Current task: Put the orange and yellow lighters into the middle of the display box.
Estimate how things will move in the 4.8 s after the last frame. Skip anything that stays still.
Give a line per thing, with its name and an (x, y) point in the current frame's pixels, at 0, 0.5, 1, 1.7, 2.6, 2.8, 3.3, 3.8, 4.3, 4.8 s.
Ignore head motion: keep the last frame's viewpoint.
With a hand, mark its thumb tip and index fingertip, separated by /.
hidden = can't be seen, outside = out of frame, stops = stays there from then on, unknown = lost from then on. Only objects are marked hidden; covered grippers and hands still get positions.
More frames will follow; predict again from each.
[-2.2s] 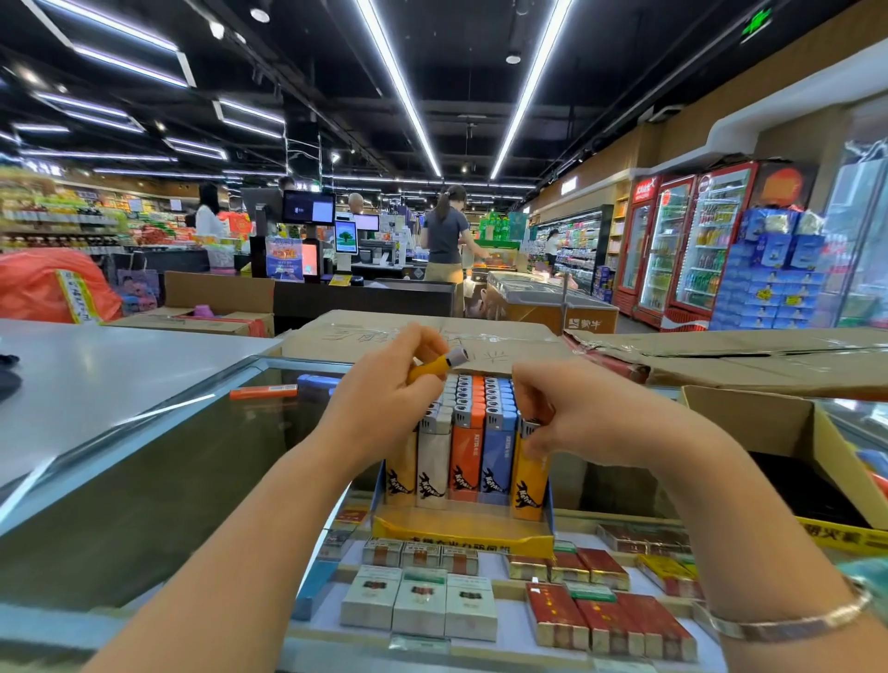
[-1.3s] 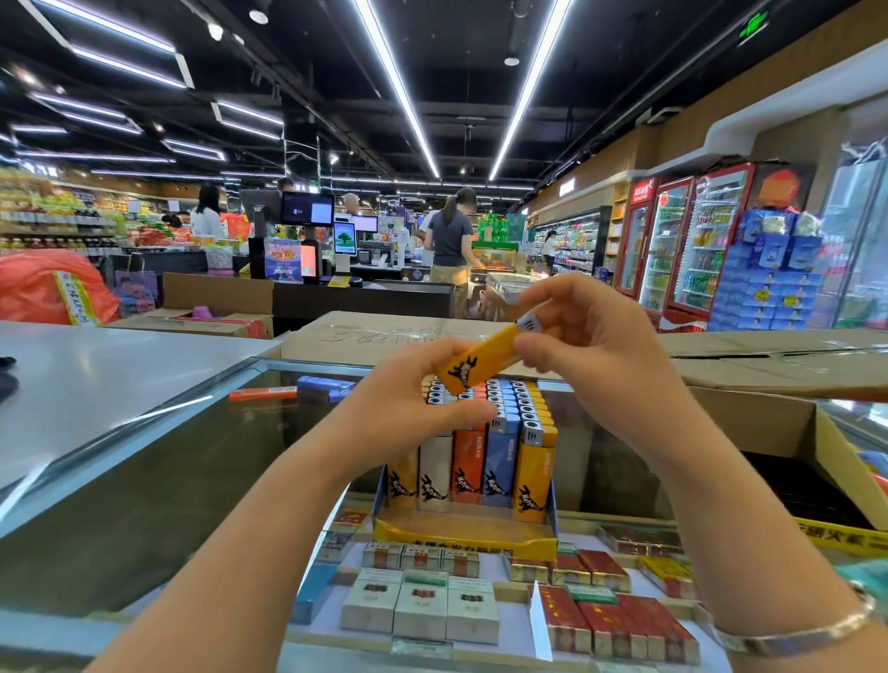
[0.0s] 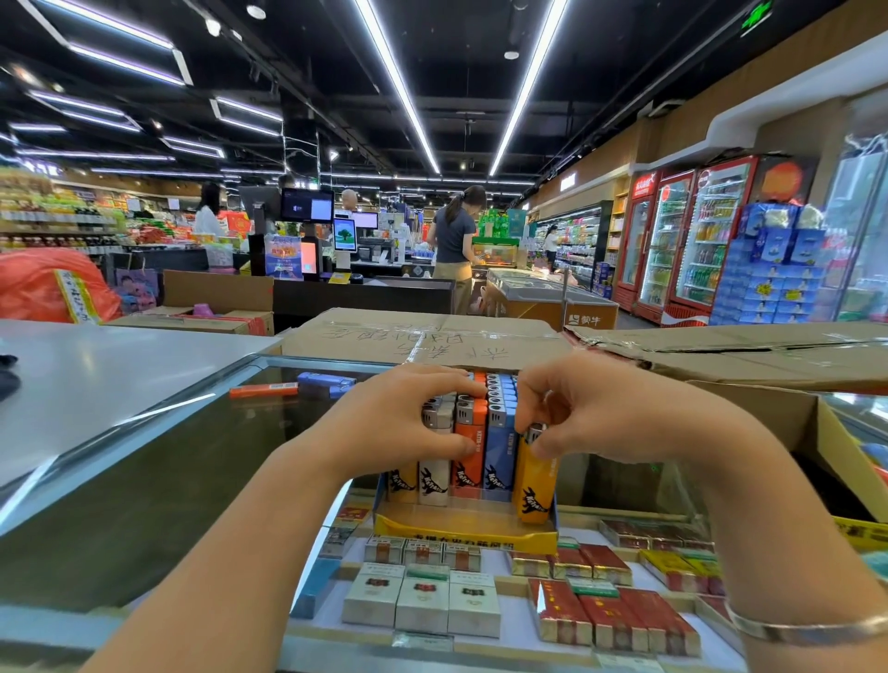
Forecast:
orange lighter with silver cap: (264, 390) (264, 390) (264, 390) hidden (371, 371) (369, 377) (366, 374) (368, 377) (367, 383) (296, 342)
blue lighter with silver cap: (340, 391) (340, 391) (340, 391) (340, 391) (340, 391) (340, 391) (382, 382) (377, 384) (367, 393) (343, 360)
blue lighter with silver cap: (325, 379) (325, 379) (325, 379) (325, 379) (325, 379) (337, 374) (365, 363) (353, 354) (334, 340) (299, 314)
left hand: (479, 441)/(491, 376) (479, 437)/(490, 375) (313, 399)/(321, 364) (288, 397)/(285, 384) (366, 397)/(362, 375) (359, 397)/(363, 384) (368, 395)/(354, 377) (368, 391)/(354, 391) (360, 404)/(354, 385) (341, 335)/(338, 334)
right hand: (520, 449)/(517, 434) (504, 450)/(491, 411) (458, 425)/(485, 389) (460, 422)/(485, 387) (455, 422)/(481, 383) (456, 421)/(481, 385) (455, 422)/(481, 384) (456, 421)/(482, 384) (458, 422)/(483, 388) (454, 390)/(489, 388)

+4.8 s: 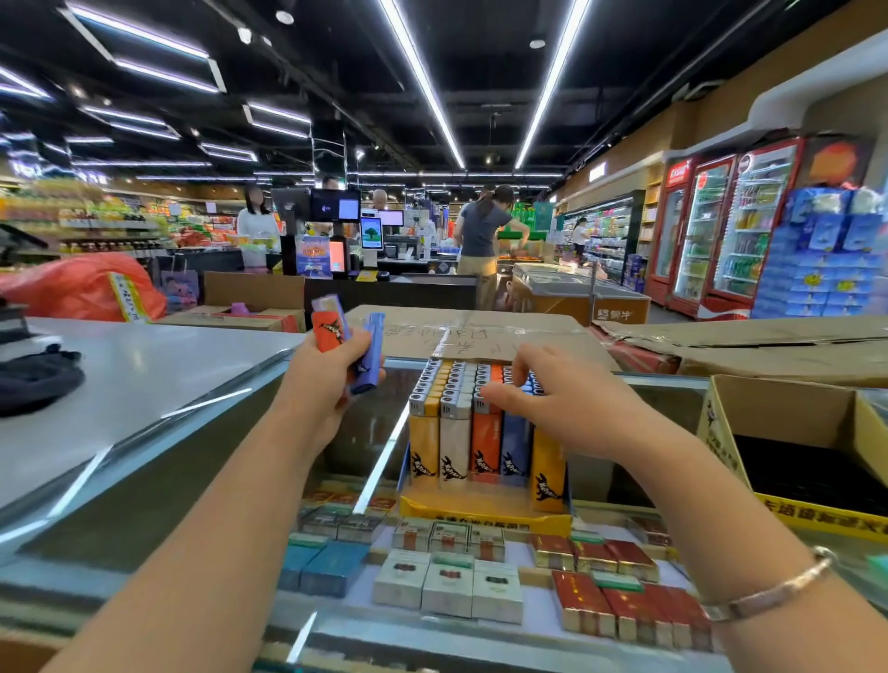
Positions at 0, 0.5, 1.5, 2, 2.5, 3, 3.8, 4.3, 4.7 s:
orange lighter with silver cap: (327, 334) (413, 338) (380, 348) (359, 337) (363, 454) (367, 453) (359, 413) (353, 416) (327, 409)
blue lighter with silver cap: (369, 352) (460, 372) (512, 446) (514, 451) (513, 453) (513, 453) hidden hidden hidden
blue lighter with silver cap: (330, 311) (405, 293) (397, 328) (392, 344) (395, 349) (402, 349) (486, 423) (500, 461) (436, 437)
left hand: (368, 330)/(365, 330) (464, 347)/(449, 342) (424, 329)/(421, 325) (422, 329)/(386, 312) (410, 321)/(380, 314) (418, 317)/(404, 332) (352, 328)/(343, 330) (336, 360)/(328, 347) (305, 375)/(286, 366)
right hand: (474, 382)/(509, 381) (487, 336)/(480, 306) (503, 411)/(499, 399) (491, 413)/(494, 411) (469, 383)/(465, 371) (467, 363)/(446, 332) (495, 389)/(486, 382) (494, 439)/(478, 396) (493, 464)/(471, 364)

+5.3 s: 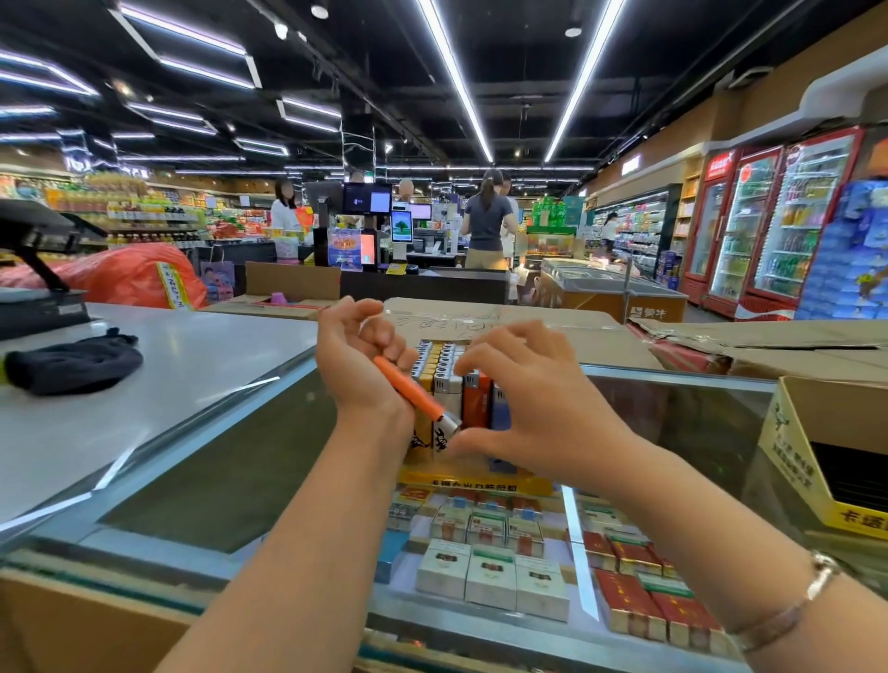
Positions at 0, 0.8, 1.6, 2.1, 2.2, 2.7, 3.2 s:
yellow display box filled with lighters: (472, 433) (472, 433) (476, 427) (483, 423) (488, 423) (495, 427) (480, 427)
orange lighter with silver cap: (415, 395) (478, 406) (485, 419) stops
left hand: (363, 299)/(385, 309) (442, 352)/(442, 337) (431, 338)/(414, 326) (452, 343)/(428, 335) (457, 345)/(441, 338) (457, 339)/(455, 346) (439, 334)/(432, 340)
right hand: (439, 442)/(450, 368) (486, 373)/(471, 350) (476, 403)/(505, 322) (483, 406)/(517, 358) (489, 393)/(526, 365) (552, 327)/(545, 352) (536, 347)/(512, 368)

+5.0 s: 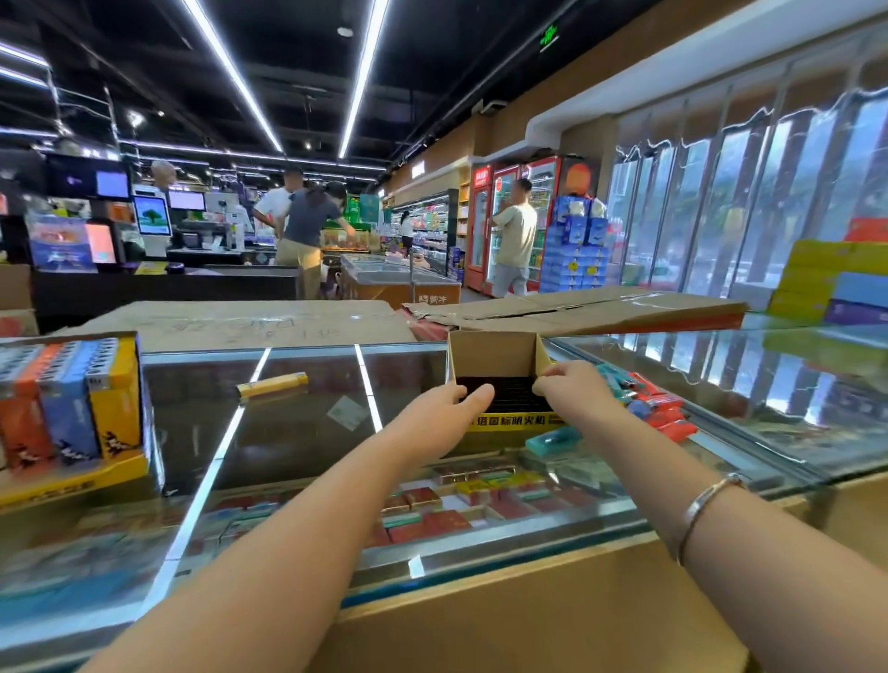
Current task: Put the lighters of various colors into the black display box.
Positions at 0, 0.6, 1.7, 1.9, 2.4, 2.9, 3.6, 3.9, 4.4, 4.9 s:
yellow display box filled with lighters: (67, 422) (67, 422) (81, 428) (81, 428) (80, 429) (79, 427) (79, 428) (75, 427) (59, 429) (29, 428)
yellow display box with black grid insert: (499, 386) (385, 392) stops
yellow lighter with silver cap: (272, 386) (272, 386) (255, 387) (248, 387) (259, 406) (211, 424) (90, 424) (97, 423) (73, 426) (73, 426)
left hand: (493, 384)/(474, 382) (350, 405)/(335, 361) outside outside outside outside outside outside outside outside
right hand: (538, 387)/(529, 391) (423, 387)/(424, 367) (258, 375)/(271, 375) (252, 369)/(276, 356) (247, 391)/(271, 380) (210, 402)/(194, 381) (101, 387)/(56, 381) (105, 380)/(72, 378) (92, 376)/(107, 375) (68, 364)/(77, 369)

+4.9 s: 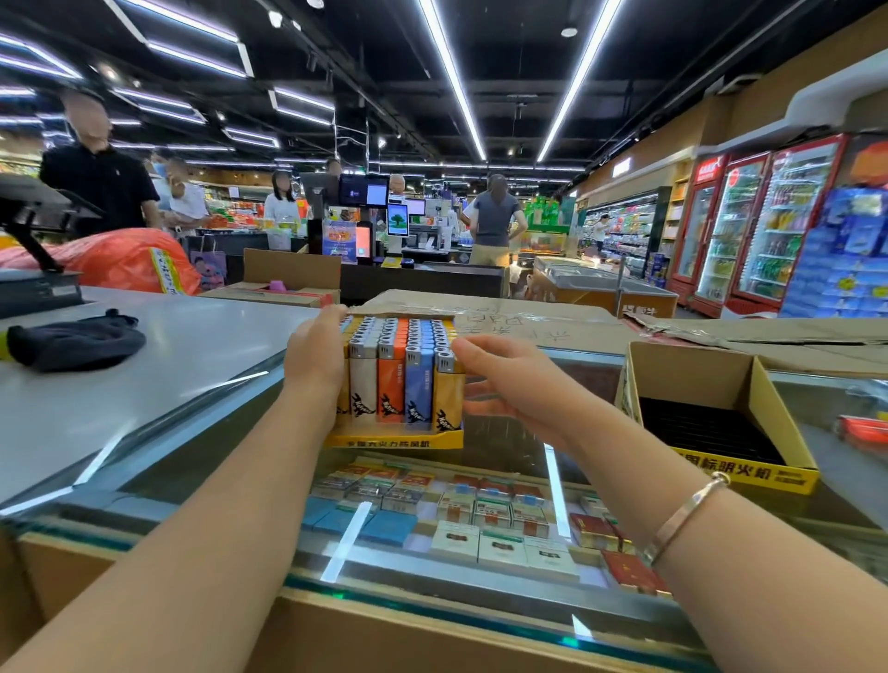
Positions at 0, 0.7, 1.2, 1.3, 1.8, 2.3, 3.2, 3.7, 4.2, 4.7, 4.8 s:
yellow display box with black grid insert: (710, 418) (710, 418) (746, 425) (746, 425) (709, 425) (657, 417) (665, 423) (665, 423) (644, 428) (643, 435) (642, 436)
red-orange lighter: (866, 430) (866, 430) (866, 430) (866, 430) (812, 440) (722, 414) (743, 367) (655, 378) (593, 383) stops
small bright yellow lighter: hidden hidden hidden hidden hidden hidden (780, 338) (715, 356) (718, 387) (718, 395) (717, 396)
red-orange lighter: hidden hidden hidden hidden hidden (812, 474) (814, 433) (762, 443) (786, 474) (795, 472) (795, 472)
left hand: (337, 303)/(355, 317) (636, 369)/(620, 327) (668, 428)/(658, 373) (671, 433)/(662, 375) (640, 426)/(630, 381) (595, 425)/(600, 397) (635, 367)/(644, 354) (644, 352)/(650, 331) (608, 355)/(616, 336) (607, 356)/(615, 351) (604, 355)/(612, 350)
right hand: (449, 342)/(440, 347) (793, 391)/(780, 380) outside outside (872, 466)/(883, 431) (751, 447)/(757, 438) (721, 351)/(732, 342) (670, 360)/(678, 377) (699, 406)/(684, 341) (700, 424)/(680, 352) (702, 423)/(679, 352)

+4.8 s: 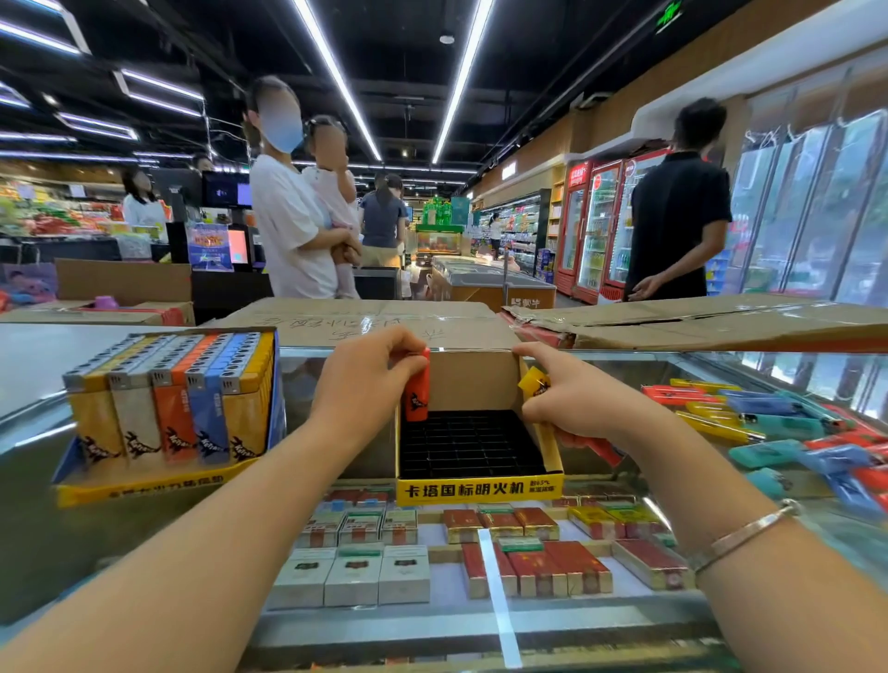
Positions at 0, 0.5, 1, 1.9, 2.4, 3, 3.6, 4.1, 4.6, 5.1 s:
small bright yellow lighter: (533, 383) (533, 383) (533, 381) (496, 345) (471, 355) (429, 371) (435, 387) (436, 384) (431, 392) (431, 392)
red-orange lighter: (594, 445) (595, 446) (597, 446) (545, 422) (561, 398) (585, 431) (585, 436) (573, 392) (512, 365) (485, 345)
left hand: (424, 355)/(431, 349) (412, 348)/(422, 343) (411, 350)/(421, 348) (497, 347)/(515, 307) (463, 357)/(471, 342) (438, 351)/(445, 325) (437, 354)/(442, 342) (437, 375)/(445, 325) (482, 353)/(484, 316) (484, 353)/(488, 329)
right hand: (519, 411)/(502, 345) (519, 412)/(503, 346) (524, 410)/(502, 345) (485, 392)/(461, 331) (500, 363)/(505, 339) (519, 355)/(513, 342) (517, 373)/(509, 347) (539, 371)/(523, 326) (516, 358)/(517, 314) (504, 332)/(505, 338)

